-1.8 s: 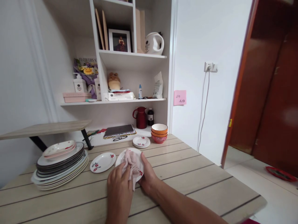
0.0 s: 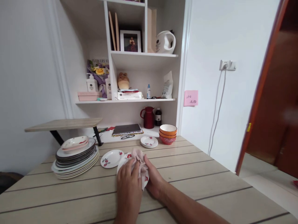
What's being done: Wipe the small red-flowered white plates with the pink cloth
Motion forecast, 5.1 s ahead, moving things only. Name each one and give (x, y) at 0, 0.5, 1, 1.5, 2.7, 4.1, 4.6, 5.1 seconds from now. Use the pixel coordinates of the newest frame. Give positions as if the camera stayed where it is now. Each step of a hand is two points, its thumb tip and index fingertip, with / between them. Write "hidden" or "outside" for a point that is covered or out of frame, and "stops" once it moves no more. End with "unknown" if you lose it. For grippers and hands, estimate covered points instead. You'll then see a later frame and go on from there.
small white plate with red flowers: (132, 170) (137, 167) (133, 165) (140, 161) (140, 163) (136, 166) (144, 157) (140, 164)
pink cloth: (140, 162) (136, 164) (142, 165) (148, 168) (138, 160) (143, 162) (146, 161) (138, 161)
left hand: (136, 173)/(140, 163) (133, 172)/(135, 165) (139, 173)/(141, 161) (141, 176)/(151, 170) (134, 173)/(138, 159) (142, 174)/(146, 160) (143, 173)/(145, 161) (137, 172)/(139, 160)
right hand: (144, 155)/(132, 163) (147, 153)/(134, 158) (146, 154)/(134, 161) (153, 149)/(139, 156) (149, 151)/(137, 156) (147, 153)/(136, 159) (156, 147)/(143, 150) (150, 152)/(138, 156)

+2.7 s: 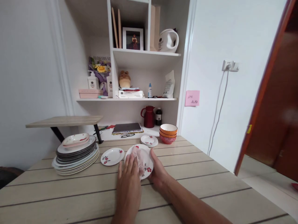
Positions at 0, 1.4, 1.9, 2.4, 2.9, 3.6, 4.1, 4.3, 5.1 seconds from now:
small white plate with red flowers: (140, 162) (136, 165) (144, 156) (140, 162) (138, 163) (142, 159) (138, 164) (137, 166) (139, 161)
pink cloth: (138, 158) (144, 161) (146, 160) (138, 159) (142, 160) (146, 159) (137, 159) (139, 160) (149, 169)
left hand: (134, 171)/(138, 158) (142, 172)/(146, 158) (143, 171)/(145, 159) (137, 170)/(139, 158) (140, 172)/(144, 159) (142, 172)/(145, 160) (136, 169)/(137, 157) (137, 169)/(138, 157) (141, 175)/(151, 167)
right hand: (150, 150)/(137, 154) (147, 152)/(136, 157) (156, 146)/(143, 149) (150, 150)/(138, 155) (149, 151)/(137, 156) (154, 148)/(140, 152) (148, 151)/(137, 156) (147, 152)/(136, 157) (151, 149)/(136, 157)

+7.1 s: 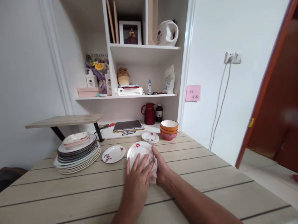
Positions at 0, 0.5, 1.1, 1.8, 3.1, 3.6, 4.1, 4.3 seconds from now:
small white plate with red flowers: (141, 158) (142, 160) (138, 165) (142, 158) (137, 160) (135, 161) (132, 163) (132, 164)
pink cloth: (151, 168) (139, 157) (131, 156) (130, 169) (125, 165) (122, 164) (119, 162) (118, 161)
left hand: (149, 171)/(155, 162) (137, 165)/(139, 155) (133, 162)/(129, 152) (128, 156)/(129, 153) (126, 157)/(123, 155) (123, 157)/(120, 155) (121, 157)/(118, 156) (120, 157)/(117, 156)
right hand: (152, 145)/(137, 155) (151, 146)/(138, 152) (145, 150)/(135, 156) (149, 147)/(141, 150) (143, 151)/(139, 157) (145, 151)/(140, 156) (140, 155)/(142, 164) (139, 158)/(142, 165)

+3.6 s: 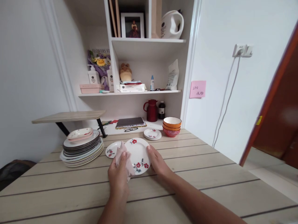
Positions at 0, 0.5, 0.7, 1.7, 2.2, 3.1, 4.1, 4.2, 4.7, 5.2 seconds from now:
small white plate with red flowers: (137, 157) (135, 158) (135, 159) (143, 148) (145, 146) (152, 133) (155, 135) stops
pink cloth: (125, 159) (122, 157) (121, 156) hidden (125, 162) (131, 161) (132, 160) stops
right hand: (147, 147)/(143, 152) (143, 151)/(144, 159) (141, 154)/(144, 161) (150, 149)/(151, 157) (152, 148)/(153, 154) (156, 133)/(157, 136) (158, 135)/(159, 139) stops

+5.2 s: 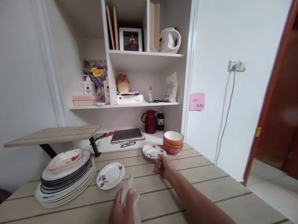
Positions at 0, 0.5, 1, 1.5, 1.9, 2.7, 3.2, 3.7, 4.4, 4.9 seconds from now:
small white plate with red flowers: (111, 175) (111, 175) (111, 175) (111, 175) (111, 175) (110, 179) (134, 173) (145, 183) (148, 187) (148, 186)

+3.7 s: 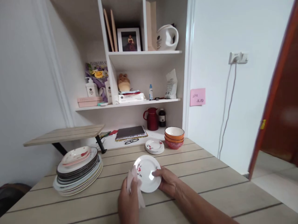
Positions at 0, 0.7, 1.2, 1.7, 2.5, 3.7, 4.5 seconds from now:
pink cloth: (135, 185) (135, 186) (135, 185) (135, 186) (142, 167) (147, 168) (145, 165)
left hand: (135, 178)/(133, 176) (134, 177)/(132, 176) (135, 177)/(133, 176) (135, 177)/(134, 176) (142, 171)/(139, 163) (145, 181)/(152, 169) (143, 178)/(150, 165)
right hand: (153, 177)/(147, 166) (156, 180)/(145, 167) (156, 159)/(145, 164) (156, 161)/(145, 165) (153, 164)/(146, 166) stops

